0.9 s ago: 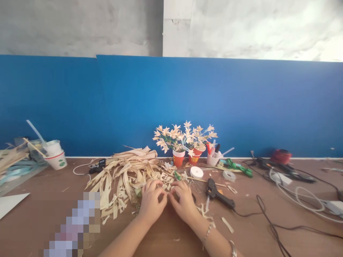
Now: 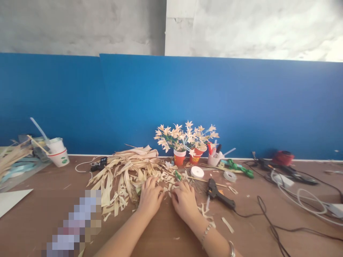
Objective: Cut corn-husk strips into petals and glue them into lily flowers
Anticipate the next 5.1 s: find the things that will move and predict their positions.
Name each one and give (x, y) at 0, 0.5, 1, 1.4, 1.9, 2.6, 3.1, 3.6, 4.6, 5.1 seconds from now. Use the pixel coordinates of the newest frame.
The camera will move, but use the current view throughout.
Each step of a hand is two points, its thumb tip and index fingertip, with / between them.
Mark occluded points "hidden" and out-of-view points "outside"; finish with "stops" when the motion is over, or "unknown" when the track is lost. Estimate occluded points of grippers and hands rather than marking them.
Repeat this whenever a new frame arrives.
left hand: (162, 192)/(163, 193) (161, 187)/(163, 191) (163, 188)/(165, 192) (142, 177)/(143, 174) (162, 193)/(167, 192) (162, 191)/(164, 195) (162, 191)/(165, 195) (155, 191)/(159, 191) (162, 193)/(167, 192) (163, 193)/(165, 197)

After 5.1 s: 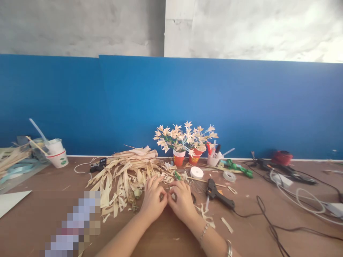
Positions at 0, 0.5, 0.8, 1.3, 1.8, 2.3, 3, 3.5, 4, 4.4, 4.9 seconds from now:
left hand: (163, 194)/(165, 197) (162, 191)/(164, 195) (163, 193)/(165, 195) (154, 188)/(156, 192) (144, 194)/(152, 194) (146, 203)/(148, 206) (163, 194)/(168, 195) (163, 194)/(166, 195) stops
right hand: (171, 194)/(170, 196) (173, 192)/(171, 190) (172, 194)/(169, 195) (174, 194)/(172, 196) (176, 193)/(171, 192) (183, 186)/(178, 183) (170, 194)/(168, 196) (173, 192)/(171, 195) (171, 193)/(170, 196) stops

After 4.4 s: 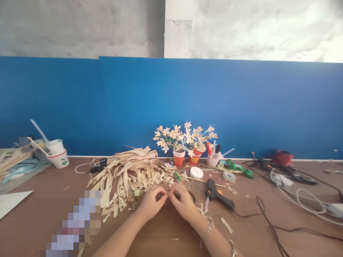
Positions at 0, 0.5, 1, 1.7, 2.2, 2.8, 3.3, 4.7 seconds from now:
left hand: (165, 195)/(166, 198) (165, 193)/(165, 197) (167, 198)/(167, 200) (165, 194)/(165, 198) (166, 196)/(167, 197) (167, 197)/(168, 200) (165, 194)/(166, 200) (159, 192)/(160, 196)

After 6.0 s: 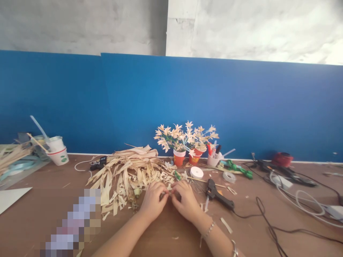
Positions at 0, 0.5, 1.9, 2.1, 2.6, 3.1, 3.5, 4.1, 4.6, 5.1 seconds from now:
small corn-husk petal piece: (169, 191) (169, 192) (169, 190) (168, 194) (166, 193) (166, 193) (168, 191) (167, 197) (166, 204) (166, 204)
left hand: (166, 194)/(169, 197) (165, 194)/(167, 198) (163, 193)/(166, 191) (161, 189)/(163, 191) (159, 188)/(161, 190) (159, 188)/(161, 190) (160, 190)/(163, 193) (162, 196)/(165, 199) (156, 189)/(162, 186) (139, 173)/(138, 175)
right hand: (175, 195)/(172, 195) (173, 193)/(171, 196) (174, 191)/(171, 192) (171, 196)/(170, 192) (172, 197)/(170, 194) (173, 196)/(170, 195) (175, 192)/(172, 194) (176, 190)/(173, 191) (185, 187)/(180, 177) (182, 189)/(177, 185)

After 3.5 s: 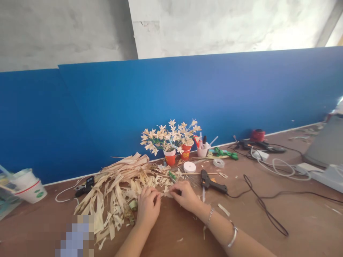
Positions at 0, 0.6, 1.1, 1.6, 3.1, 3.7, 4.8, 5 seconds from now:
small corn-husk petal piece: (166, 193) (166, 200) (166, 208) stops
pale green thread spool: (133, 204) (133, 204) (133, 204) (133, 204) (165, 189) (166, 189) (196, 164) (176, 176)
left hand: (158, 195)/(161, 197) (161, 200)/(165, 203) (154, 195)/(159, 190) (133, 184)/(133, 187) (163, 194)/(162, 192) (163, 195)/(165, 199) (133, 185)/(134, 185) (137, 184)/(138, 187)
right hand: (173, 192)/(170, 195) (173, 190)/(171, 192) (182, 184)/(175, 176) (179, 187)/(173, 185) (167, 194)/(170, 196) (168, 193)/(171, 197) (191, 167)/(193, 170) (177, 177)/(179, 182)

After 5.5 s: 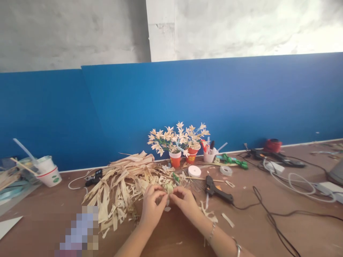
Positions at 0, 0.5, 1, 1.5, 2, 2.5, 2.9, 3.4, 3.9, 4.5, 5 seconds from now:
pale green thread spool: (169, 189) (168, 191) (198, 173) (184, 174) hidden hidden hidden hidden hidden hidden hidden
left hand: (166, 195)/(168, 197) (160, 195)/(162, 199) (129, 185)/(130, 183) (121, 181)/(121, 181) (158, 193)/(161, 194) (148, 186)/(150, 186) (152, 188)/(155, 189) (153, 189)/(155, 186) (162, 194)/(165, 196) (163, 196)/(167, 198) (151, 187)/(153, 193)
right hand: (169, 195)/(172, 199) (169, 197)/(172, 202) (203, 172)/(205, 174) (185, 181)/(183, 179) (169, 196)/(165, 187) (172, 189)/(170, 196) (182, 177)/(181, 188) (180, 181)/(182, 191) (174, 189)/(173, 195) (172, 195)/(169, 197) (168, 204)/(167, 210)

